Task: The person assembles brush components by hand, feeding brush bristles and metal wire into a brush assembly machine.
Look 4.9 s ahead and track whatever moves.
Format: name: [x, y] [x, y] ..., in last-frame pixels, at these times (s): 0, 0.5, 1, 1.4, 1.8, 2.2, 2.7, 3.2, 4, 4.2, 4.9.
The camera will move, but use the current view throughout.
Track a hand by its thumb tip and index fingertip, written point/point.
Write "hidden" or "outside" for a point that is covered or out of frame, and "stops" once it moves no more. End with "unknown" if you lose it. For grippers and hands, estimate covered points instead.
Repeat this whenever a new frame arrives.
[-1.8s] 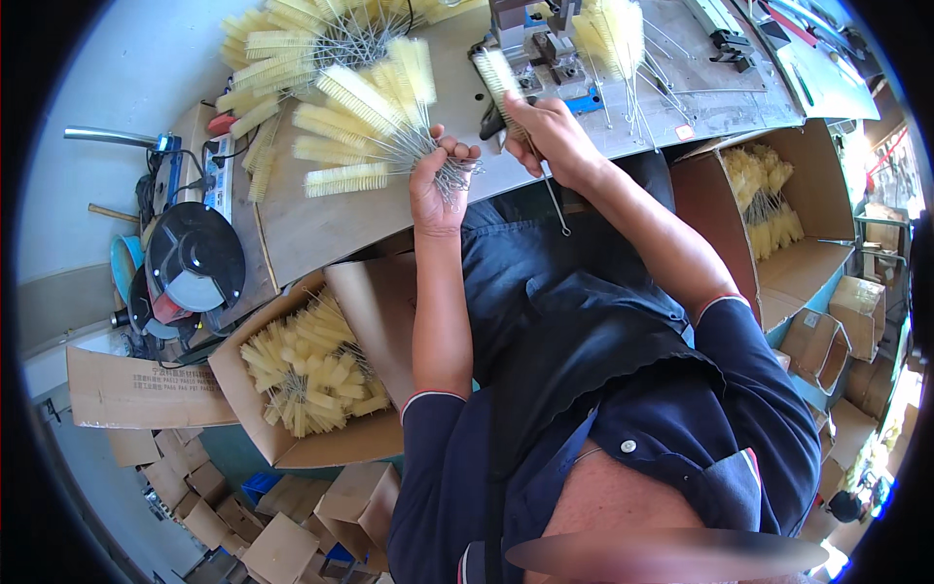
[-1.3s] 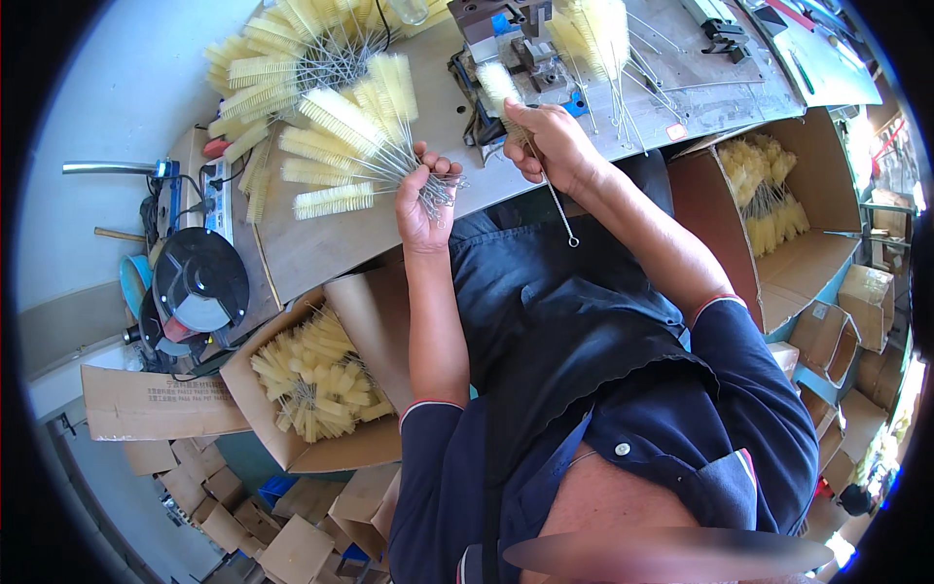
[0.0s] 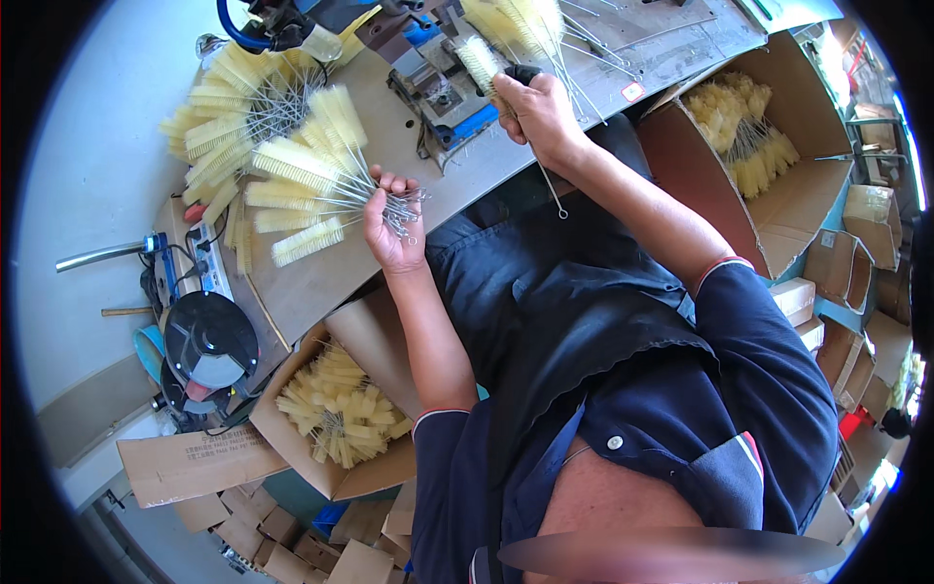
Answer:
bunch of yellow wire-handled brushes: [317, 178] [318, 174] [318, 176] [341, 176] [342, 197] [345, 209] [322, 204] [318, 198] stops
yellow wire-handled bottle brush: [492, 83] [491, 74] [541, 7] hidden hidden hidden hidden hidden hidden hidden hidden
yellow wire-handled bottle brush: hidden hidden hidden [384, 100] [365, 109] [370, 108] [480, 107] [450, 97] [445, 96] [434, 120] [495, 78]
left hand: [380, 193]/[376, 168] [379, 192]/[376, 168] [374, 182]/[380, 171] [436, 194]/[430, 183] [442, 208]/[443, 202] [432, 208]/[420, 180] [393, 186]/[392, 178] [384, 178]/[382, 170] stops
right hand: [493, 80]/[499, 112] [491, 66]/[496, 87] [536, 16]/[552, 34] [406, 131]/[423, 143] [383, 139]/[405, 150] [375, 138]/[381, 146] [486, 95]/[487, 135] [452, 85]/[452, 105] [435, 101]/[453, 116] [440, 108]/[450, 139] [502, 65]/[504, 91]

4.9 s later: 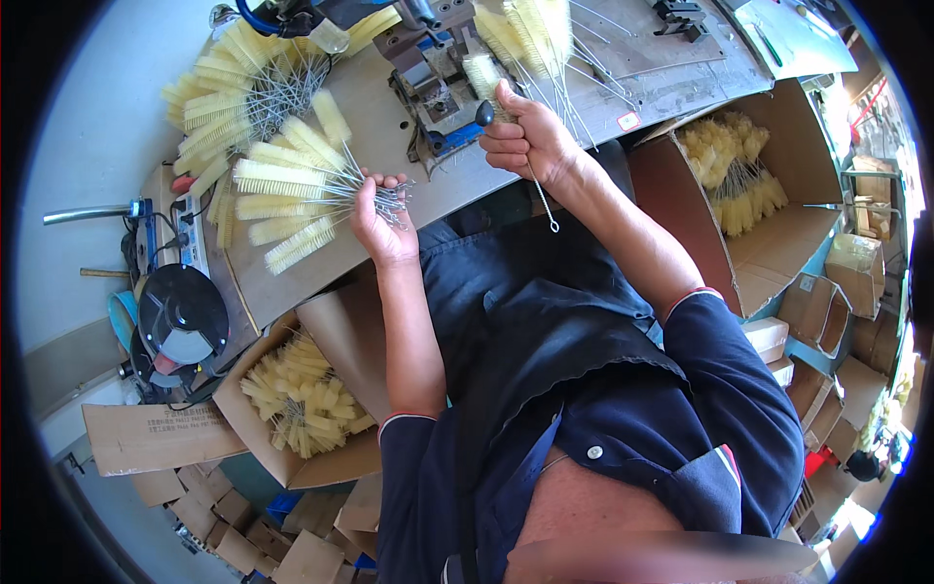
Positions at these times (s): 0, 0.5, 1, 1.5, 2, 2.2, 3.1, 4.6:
bunch of yellow wire-handled brushes: [302, 185] [302, 186] [301, 183] [298, 193] [335, 175] [329, 198] [301, 187] [302, 184]
yellow wire-handled bottle brush: [492, 92] [488, 88] [500, 88] [537, 19] hidden hidden hidden hidden
yellow wire-handled bottle brush: hidden hidden hidden hidden [384, 110] [365, 118] [418, 71] [489, 91]
left hand: [367, 179]/[367, 170] [366, 181]/[368, 173] [361, 183]/[366, 172] [360, 180]/[368, 179] [425, 212]/[419, 199] [416, 221]/[408, 202] [369, 181]/[366, 169] [365, 182]/[364, 170]
right hand: [501, 80]/[499, 106] [501, 80]/[490, 101] [512, 80]/[502, 106] [541, 28]/[562, 46] [383, 135]/[411, 158] [369, 135]/[387, 160] [447, 90]/[448, 121] [488, 80]/[495, 106]

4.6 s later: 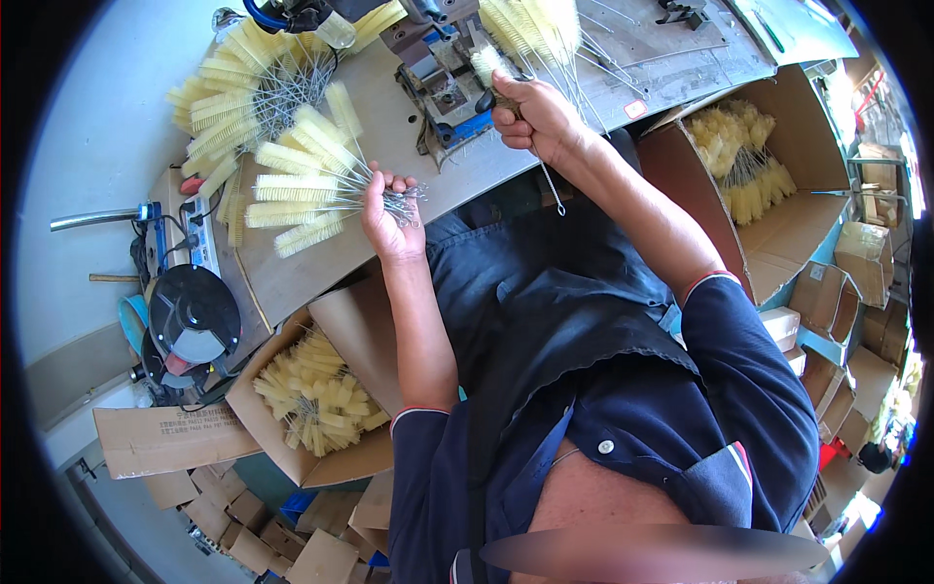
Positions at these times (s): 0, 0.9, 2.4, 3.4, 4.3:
bunch of yellow wire-handled brushes: [314, 178] [318, 181] [293, 211] [306, 187] [309, 185]
yellow wire-handled bottle brush: [498, 82] [548, 18] hidden hidden hidden
yellow wire-handled bottle brush: hidden hidden [472, 110] [437, 95] [494, 78]
left hand: [377, 175]/[375, 163] [372, 172]/[376, 172] [375, 199]/[369, 187] [376, 180]/[369, 168] [369, 180]/[369, 170]
right hand: [496, 71]/[505, 97] [557, 22]/[571, 22] [475, 88]/[476, 118] [426, 82]/[422, 99] [493, 66]/[507, 88]

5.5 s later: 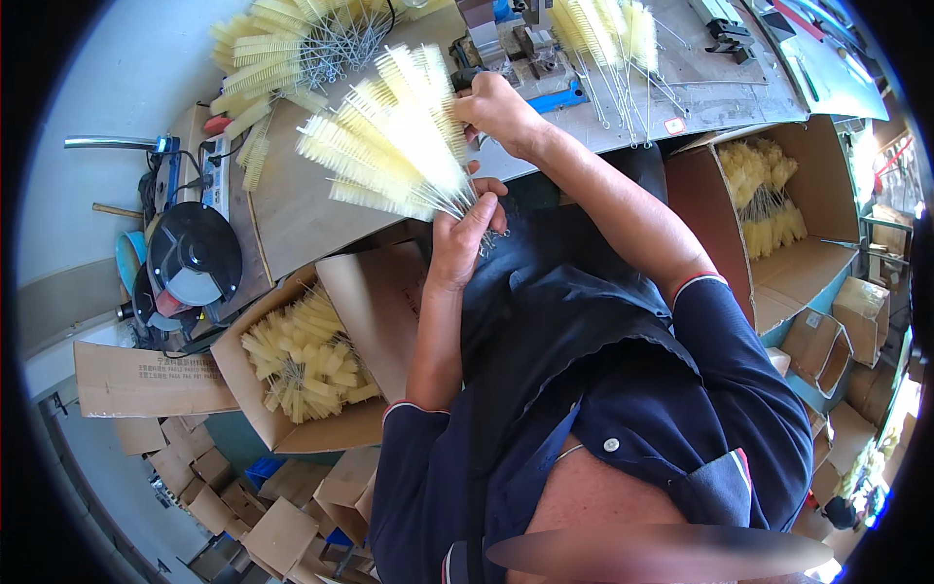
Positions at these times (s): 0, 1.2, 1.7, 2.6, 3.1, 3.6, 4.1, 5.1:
bunch of yellow wire-handled brushes: [397, 142] [341, 140] [336, 152] [340, 146] [340, 149] [344, 138] [411, 126] [417, 147]
yellow wire-handled bottle brush: [442, 95] [505, 77] [507, 80] [551, 72] [552, 64] [640, 30] [653, 53] hidden
yellow wire-handled bottle brush: hidden hidden hidden hidden hidden hidden [454, 95] [547, 75]
left hand: [490, 195]/[481, 169] [425, 146]/[413, 139] [422, 149]/[406, 143] [416, 149]/[411, 141] [403, 148]/[407, 140] [409, 146]/[412, 138] [495, 174]/[501, 182] [496, 184]/[490, 167]
right hand: [441, 105]/[452, 125] [506, 74]/[506, 101] [516, 41]/[481, 67] [547, 73]/[553, 100] [553, 61]/[565, 84] [621, 20]/[640, 9] [445, 115]/[481, 125] [544, 61]/[511, 86]

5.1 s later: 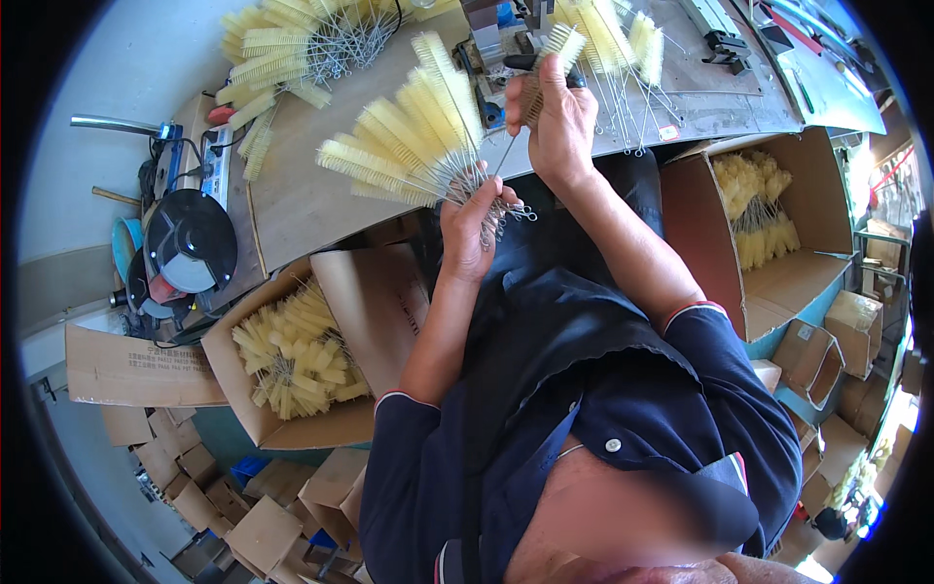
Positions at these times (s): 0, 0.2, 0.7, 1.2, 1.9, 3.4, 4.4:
bunch of yellow wire-handled brushes: [416, 142] [415, 144] [408, 132] [351, 132] [352, 131] [370, 108] [353, 122]
yellow wire-handled bottle brush: [546, 76] [517, 76] [617, 7] [507, 89] [489, 87] [472, 153] [547, 90]
left hand: [492, 181]/[487, 165] [496, 183]/[489, 167] [487, 189]/[476, 159] [429, 145]/[418, 132] [430, 148]/[419, 136] [446, 135]/[443, 122] [424, 139]/[425, 141]
right hand: [544, 62]/[511, 85] [513, 84]/[492, 107] [623, 26]/[594, 65] [508, 74]/[505, 92] [507, 84]/[492, 97] [490, 159]/[490, 172] [555, 93]/[555, 121]

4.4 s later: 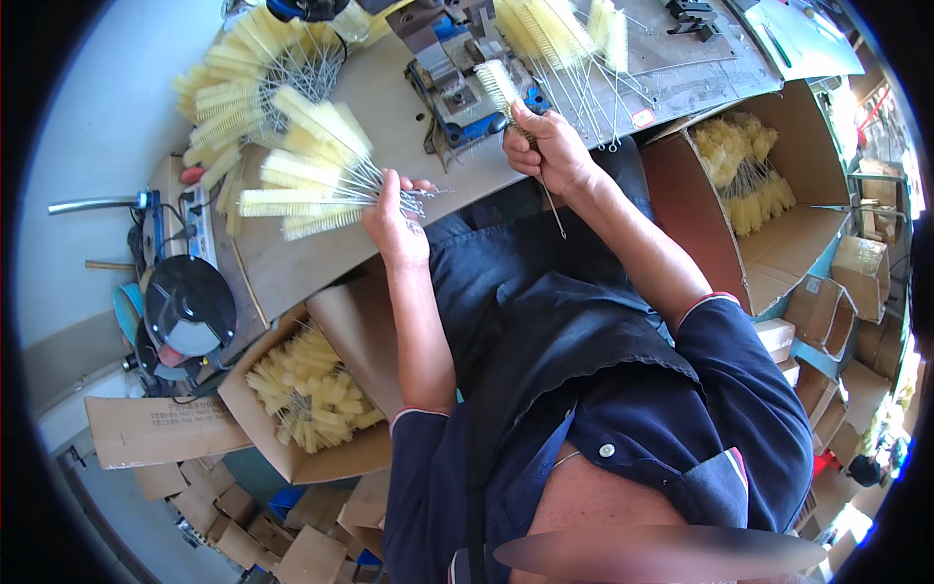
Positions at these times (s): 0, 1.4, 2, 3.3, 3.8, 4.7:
bunch of yellow wire-handled brushes: [317, 169] [319, 170] [317, 171] [314, 184] [316, 176] [369, 201]
yellow wire-handled bottle brush: [506, 99] [501, 84] [503, 82] [509, 71] [572, 29] hidden
left hand: [391, 172]/[393, 174] [387, 174]/[392, 178] [386, 174]/[394, 181] [375, 174]/[378, 172] [379, 171]/[381, 171] [475, 214]/[470, 212]
right hand: [516, 101]/[520, 130] [507, 93]/[509, 128] [507, 82]/[511, 112] [510, 71]/[515, 97] [568, 23]/[586, 53] [408, 128]/[437, 144]

